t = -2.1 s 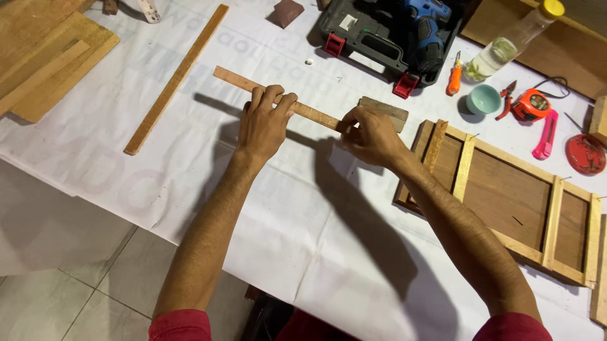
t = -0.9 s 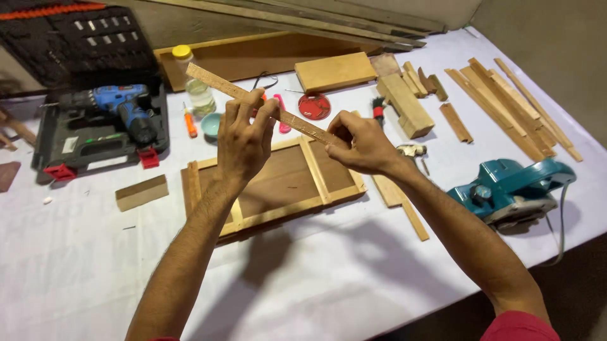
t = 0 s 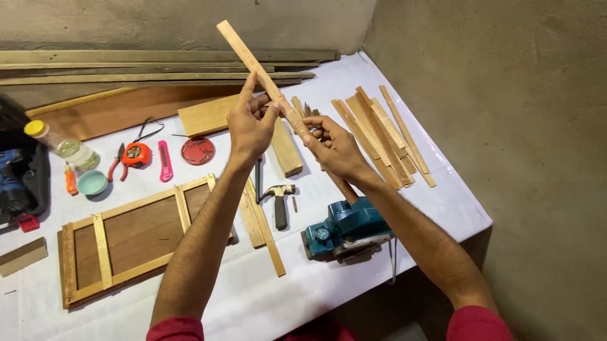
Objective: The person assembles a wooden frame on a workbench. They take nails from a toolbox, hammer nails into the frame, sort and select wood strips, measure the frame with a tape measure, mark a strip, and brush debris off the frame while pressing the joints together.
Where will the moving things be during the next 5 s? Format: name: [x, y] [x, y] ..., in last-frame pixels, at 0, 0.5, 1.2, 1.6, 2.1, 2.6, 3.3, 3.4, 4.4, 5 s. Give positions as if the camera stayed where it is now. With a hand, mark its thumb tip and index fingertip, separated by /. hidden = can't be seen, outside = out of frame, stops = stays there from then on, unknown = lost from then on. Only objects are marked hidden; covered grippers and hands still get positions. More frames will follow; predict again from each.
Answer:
long pinkish wood strip: [289, 112] [350, 96] [378, 113] stops
short pale wood strip: hidden hidden [389, 85] [389, 85] [389, 85] [379, 102] [363, 117] [362, 120] [328, 146] [323, 145]
long thin tan wood slat: [408, 135] [408, 135] [408, 135] [408, 135] [408, 135] [408, 135] [408, 135] [408, 135] [408, 135] [388, 115]
left hand: [276, 104]/[251, 71] [339, 98]/[323, 76] [373, 131]/[361, 108] [372, 138]/[365, 119] [364, 136]/[361, 123] [352, 145]/[352, 131] [353, 146]/[350, 131] [353, 146]/[348, 132] [330, 152]/[323, 139] [385, 127]/[387, 118]
right hand: [305, 142]/[304, 126] [356, 114]/[355, 105] [381, 133]/[378, 125] [382, 134]/[380, 127] [381, 137]/[380, 130] [365, 145]/[374, 138] [358, 145]/[366, 136] [359, 145]/[365, 138] [341, 146]/[349, 149] [397, 133]/[402, 125]

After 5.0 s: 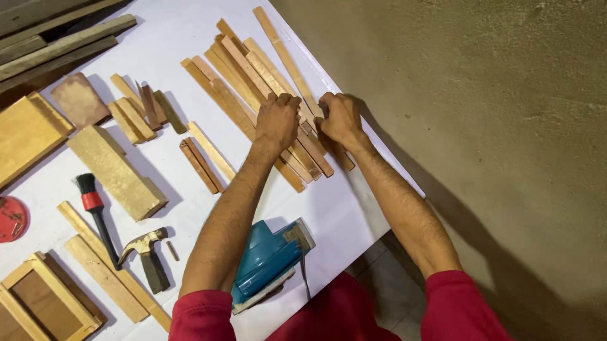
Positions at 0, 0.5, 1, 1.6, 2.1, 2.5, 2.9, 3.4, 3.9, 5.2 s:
long pinkish wood strip: [272, 99] [272, 99] [272, 99] [256, 102] [146, 195] [17, 322] outside [48, 287] [155, 191] [243, 203]
long thin tan wood slat: [303, 87] [298, 68] [320, 93] stops
left hand: [297, 118]/[298, 102] [306, 110]/[307, 89] [263, 134]/[260, 112] [235, 132]/[223, 118] [106, 172]/[108, 149] outside outside [25, 282]/[22, 251] [134, 174]/[139, 164] [271, 128]/[264, 113]
right hand: [317, 119]/[323, 104] [323, 110]/[320, 100] [292, 127]/[299, 108] [282, 124]/[285, 115] [215, 188]/[190, 193] [142, 262]/[127, 281] [112, 295]/[106, 306] [148, 264]/[142, 252] [202, 199]/[198, 199] [301, 133]/[310, 115]

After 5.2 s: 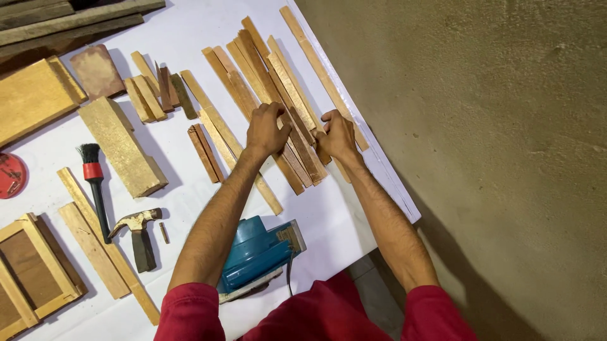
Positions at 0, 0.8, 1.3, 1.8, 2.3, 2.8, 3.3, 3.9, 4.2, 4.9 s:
light tan wood strip: [311, 110] [178, 145] [53, 240] [54, 246] [70, 237] [117, 210] [218, 126] [313, 100] [312, 104] [317, 111]
left hand: [288, 125]/[283, 109] [137, 137]/[145, 108] [14, 253]/[6, 210] [2, 277]/outside [15, 273]/[15, 238] [69, 223]/[68, 208] [211, 128]/[198, 119] [275, 132]/[266, 103] [269, 135]/[262, 109] [161, 235]/[136, 222]
right hand: [316, 134]/[327, 118] [216, 181]/[211, 153] [135, 258]/[126, 227] [133, 266]/[124, 236] [139, 245]/[134, 250] [161, 226]/[158, 241] [243, 156]/[239, 167] [311, 114]/[317, 96] [306, 112]/[311, 98] [209, 185]/[207, 172]

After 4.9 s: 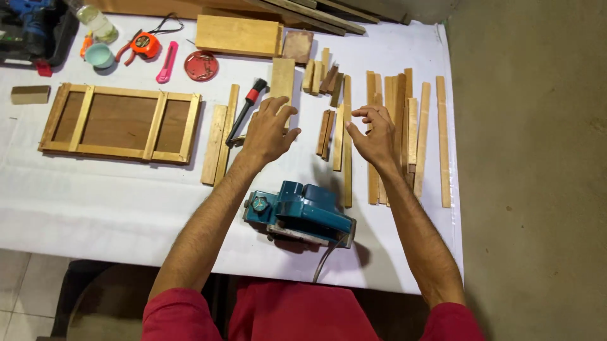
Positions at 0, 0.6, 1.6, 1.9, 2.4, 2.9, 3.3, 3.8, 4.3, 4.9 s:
long pinkish wood strip: [348, 141] [348, 141] [355, 94] [310, 70] [196, 60] [78, 73] [35, 86] outside outside outside
left hand: [298, 133]/[293, 114] [288, 108]/[285, 92] [328, 91]/[330, 78] [288, 73]/[292, 46] [208, 85]/[204, 61] [112, 101]/[98, 81] [22, 94]/[16, 76] outside outside outside
right hand: [349, 122]/[354, 114] [330, 97]/[338, 87] [363, 117]/[367, 116] [321, 95]/[326, 96] [227, 94]/[231, 92] [126, 111]/[131, 103] [80, 108]/[89, 101] [24, 136]/[26, 120] outside outside

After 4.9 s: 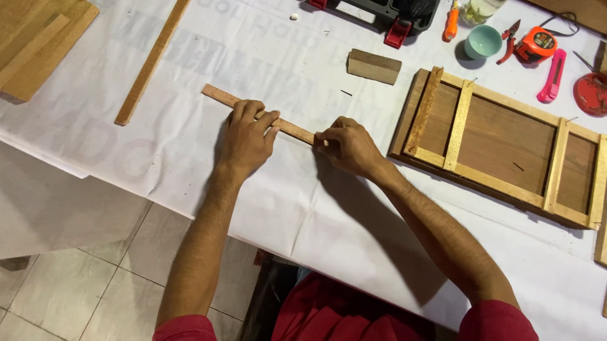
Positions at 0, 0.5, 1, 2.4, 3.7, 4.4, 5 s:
orange tape measure: [537, 45] [537, 45] [537, 45] [537, 45] [516, 64] [567, 55] outside
left hand: [279, 130]/[277, 115] [351, 130]/[355, 111] [435, 174]/[438, 139] [471, 174]/[471, 129] [511, 78]/[536, 36] [560, 68]/outside outside
right hand: [322, 151]/[318, 140] [381, 151]/[382, 137] [463, 166]/[465, 155] [486, 174]/[492, 154] [529, 72]/[544, 47] [573, 77]/[602, 33] outside

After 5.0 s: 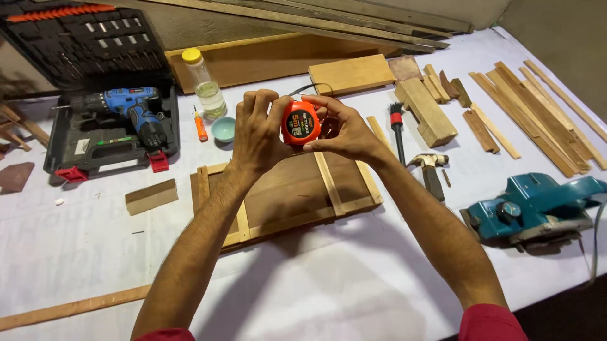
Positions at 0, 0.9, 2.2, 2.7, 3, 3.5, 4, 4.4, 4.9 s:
orange tape measure: [300, 124] [288, 173] [220, 207] [281, 212] [289, 215] [289, 216] [286, 216] [274, 164] [266, 144]
left hand: [306, 146]/[287, 99] [306, 183]/[280, 148] [202, 221]/[212, 213] [214, 235]/[212, 230] [220, 238]/[211, 238] [217, 239]/[209, 238] [215, 239]/[205, 237] [203, 180]/[198, 176] [207, 161]/[204, 159]
right hand: [307, 149]/[303, 99] [298, 173]/[279, 142] [211, 206]/[208, 189] [266, 218]/[262, 219] [273, 215]/[275, 217] [272, 209]/[275, 217] [265, 211]/[268, 219] [258, 162]/[257, 169] [251, 146]/[254, 148]

